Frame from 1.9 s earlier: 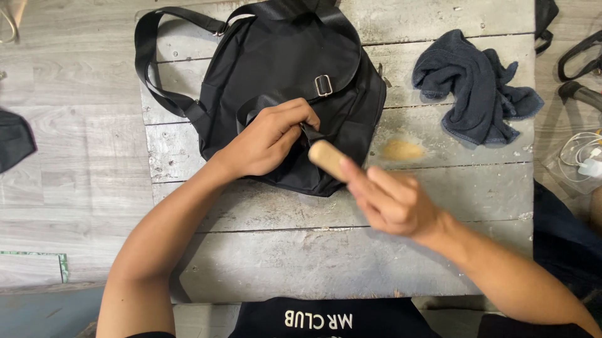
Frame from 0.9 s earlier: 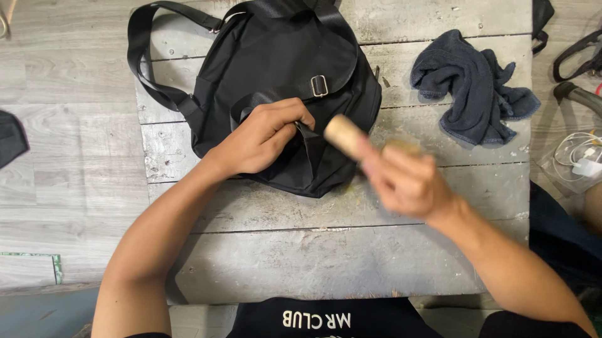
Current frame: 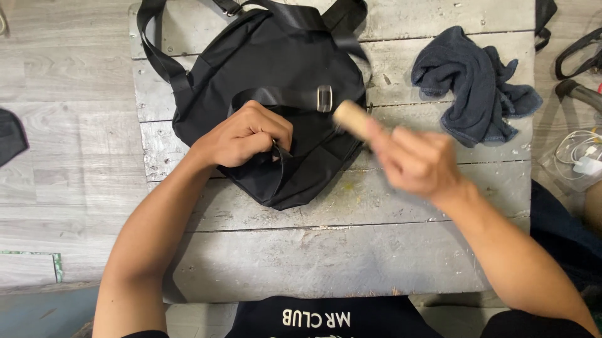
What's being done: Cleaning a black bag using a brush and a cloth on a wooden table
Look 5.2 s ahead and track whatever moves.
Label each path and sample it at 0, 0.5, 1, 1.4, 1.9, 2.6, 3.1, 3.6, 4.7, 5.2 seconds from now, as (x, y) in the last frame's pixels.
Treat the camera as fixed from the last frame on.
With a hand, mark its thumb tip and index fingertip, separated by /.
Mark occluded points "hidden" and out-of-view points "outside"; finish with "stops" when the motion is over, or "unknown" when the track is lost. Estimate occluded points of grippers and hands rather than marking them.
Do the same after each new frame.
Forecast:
wooden brush: (367, 130) (345, 160) (335, 165) (351, 134) (344, 159) (370, 125) (346, 150) (323, 176) (409, 83) (404, 92)
dark blue cloth: (472, 85) (472, 85) (472, 85) (472, 85) (472, 85) (472, 85) (472, 85) (472, 85) (472, 85) (456, 75)
left hand: (280, 139)/(267, 161) (278, 137)/(272, 159) (281, 122)/(283, 144) (283, 121)/(285, 143) (280, 131)/(277, 154) (267, 132)/(271, 147) (279, 124)/(277, 147) (282, 125)/(281, 147) (275, 127)/(278, 143) (277, 127)/(280, 142)
right hand: (385, 137)/(369, 121) (357, 170)/(339, 154) (357, 176)/(336, 161) (364, 147)/(351, 125) (359, 168)/(339, 150) (384, 131)/(371, 121) (364, 167)/(346, 151) (347, 186)/(324, 175) (418, 101)/(407, 75) (423, 87)/(461, 48)

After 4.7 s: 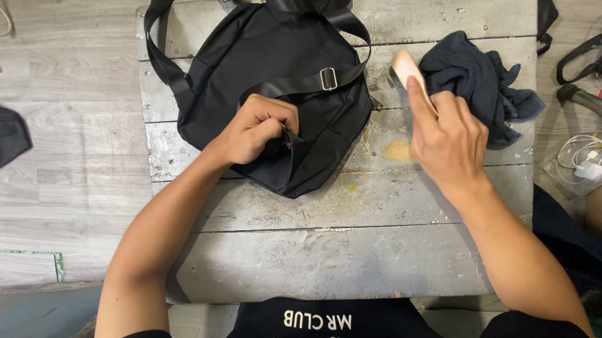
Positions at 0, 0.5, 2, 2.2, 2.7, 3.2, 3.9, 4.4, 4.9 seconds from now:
black backpack: (276, 94) (274, 95) (276, 102) (277, 99) (276, 100) (276, 99) (281, 96) (277, 92) (269, 66)
wooden brush: (416, 86) (412, 95) (412, 95) (412, 95) (412, 95) (412, 95) (427, 85) (441, 74) (484, 66)
dark blue cloth: (478, 84) (461, 78) (367, 140) (369, 138) (368, 148) (410, 109) (505, 80) stops
left hand: (281, 129)/(284, 144) (282, 128)/(285, 144) (294, 140)/(287, 164) (297, 135)/(289, 160) (300, 139)/(290, 164) (290, 169)/(299, 164) (345, 190)/(334, 137) (314, 161)/(320, 141) (120, 66)/(128, 32)
right hand: (422, 104)/(412, 78) (428, 90)/(466, 52) (361, 152)/(346, 142) (364, 147)/(347, 139) (355, 160)/(337, 156) (451, 113)/(432, 102) (419, 103)/(442, 79) (445, 95)/(454, 87) (478, 88)/(483, 81)

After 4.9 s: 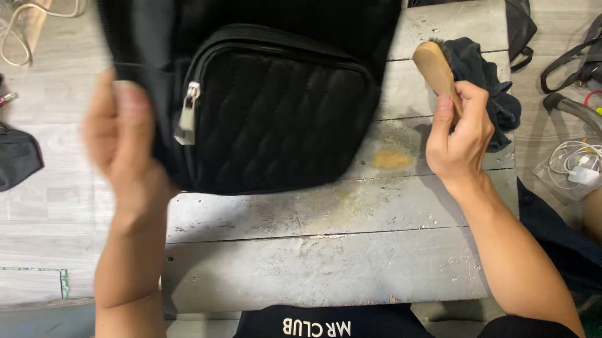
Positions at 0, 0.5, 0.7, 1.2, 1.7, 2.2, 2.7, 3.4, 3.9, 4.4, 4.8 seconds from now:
black backpack: (254, 84) (329, 128) (332, 129) (316, 118) (303, 126) (307, 121) (310, 127) (310, 131) (314, 138) (308, 139) (305, 139)
wooden brush: (442, 80) (428, 110) (383, 163) (400, 186) (399, 127) (409, 112) (373, 151) (332, 194) (336, 170) (340, 111) (333, 104)
left hand: (130, 88)/(137, 61) (247, 135)/(246, 125) (277, 110)/(278, 88) (296, 76)/(249, 50) (347, 188)/(367, 138) (359, 230)/(361, 216) (312, 130)/(325, 98) (309, 139)/(321, 103) (288, 113)/(306, 84) (282, 115)/(303, 93) (280, 115)/(302, 93)
right hand: (447, 99)/(452, 93) (416, 121)/(433, 122) (386, 165)/(401, 174) (376, 172)/(414, 164) (401, 141)/(409, 119) (414, 127)/(420, 103) (390, 152)/(371, 143) (344, 201)/(325, 185) (353, 173)/(331, 162) (349, 115)/(338, 95) (344, 113)/(331, 90)

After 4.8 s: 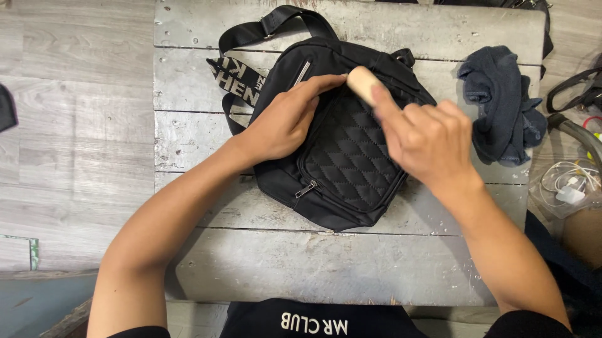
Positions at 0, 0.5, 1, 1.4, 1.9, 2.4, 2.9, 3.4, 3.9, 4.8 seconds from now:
wooden brush: (373, 97) (345, 151) (330, 177) (335, 180) (376, 141) (404, 119) (373, 157) (386, 141) (395, 134) (407, 127)
left hand: (314, 101)/(342, 79) (309, 99)/(340, 77) (309, 98)/(341, 77) (312, 101)/(343, 79) (325, 109)/(344, 81) (322, 108)/(347, 81) (326, 108)/(347, 80) stops
right hand: (382, 108)/(375, 80) (358, 153)/(334, 128) (342, 187)/(323, 168) (347, 189)/(329, 172) (384, 147)/(377, 125) (405, 129)/(410, 110) (384, 162)/(370, 147) (391, 158)/(383, 138) (400, 150)/(392, 132) (425, 129)/(414, 117)

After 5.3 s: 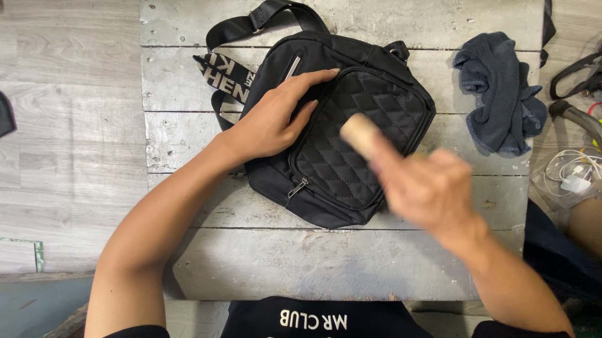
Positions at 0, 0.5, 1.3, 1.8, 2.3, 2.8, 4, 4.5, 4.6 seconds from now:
black backpack: (335, 128) (334, 128) (336, 128) (336, 128) (335, 128) (332, 129) (317, 134) (305, 107) (311, 91)
wooden brush: (372, 148) (333, 192) (347, 180) (373, 129) (353, 129) (387, 106) (410, 97) (431, 84) (436, 83)
left hand: (315, 103)/(333, 74) (313, 103)/(336, 71) (305, 98)/(336, 72) (305, 96)/(337, 71) (303, 97)/(337, 71) (285, 85)/(312, 56) (304, 95)/(299, 33) (255, 60)/(227, 62) (243, 73)/(219, 84)
right hand: (381, 159)/(373, 130) (343, 208)/(326, 190) (358, 191)/(341, 177) (388, 139)/(371, 127) (365, 145)/(350, 125) (396, 118)/(386, 101) (415, 117)/(419, 93) (437, 106)/(444, 83) (441, 111)/(448, 86)

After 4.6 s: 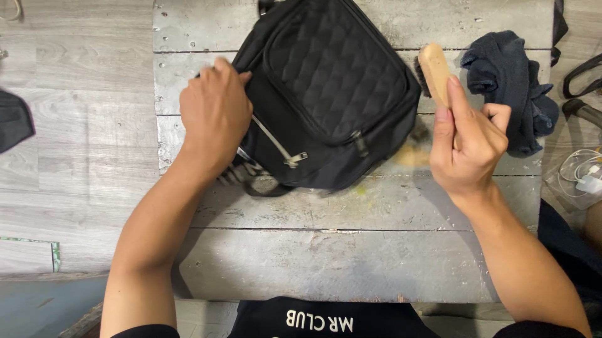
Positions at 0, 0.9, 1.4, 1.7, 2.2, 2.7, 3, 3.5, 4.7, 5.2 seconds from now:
black backpack: (315, 92) (328, 79) (328, 79) (328, 79) (328, 78) (326, 78) (332, 78) (341, 81) stops
wooden brush: (439, 82) (371, 137) (386, 126) (376, 138) (366, 147) (365, 136) (363, 139) (343, 167) (351, 153) (369, 132)
left hand: (248, 75)/(225, 87) (324, 107)/(331, 60) (322, 106)/(330, 61) (321, 106)/(328, 59) (322, 104)/(329, 59) (324, 102)/(326, 56) (295, 66)/(292, 24) (303, 80)/(290, 36) (306, 85)/(290, 40) (315, 102)/(296, 87)
right hand: (445, 110)/(452, 85) (375, 147)/(371, 128) (383, 152)/(393, 121) (386, 145)/(378, 135) (382, 148)/(370, 136) (370, 142)/(367, 129) (374, 143)/(367, 134) (347, 174)/(339, 159) (359, 157)/(345, 146) (373, 140)/(370, 124)

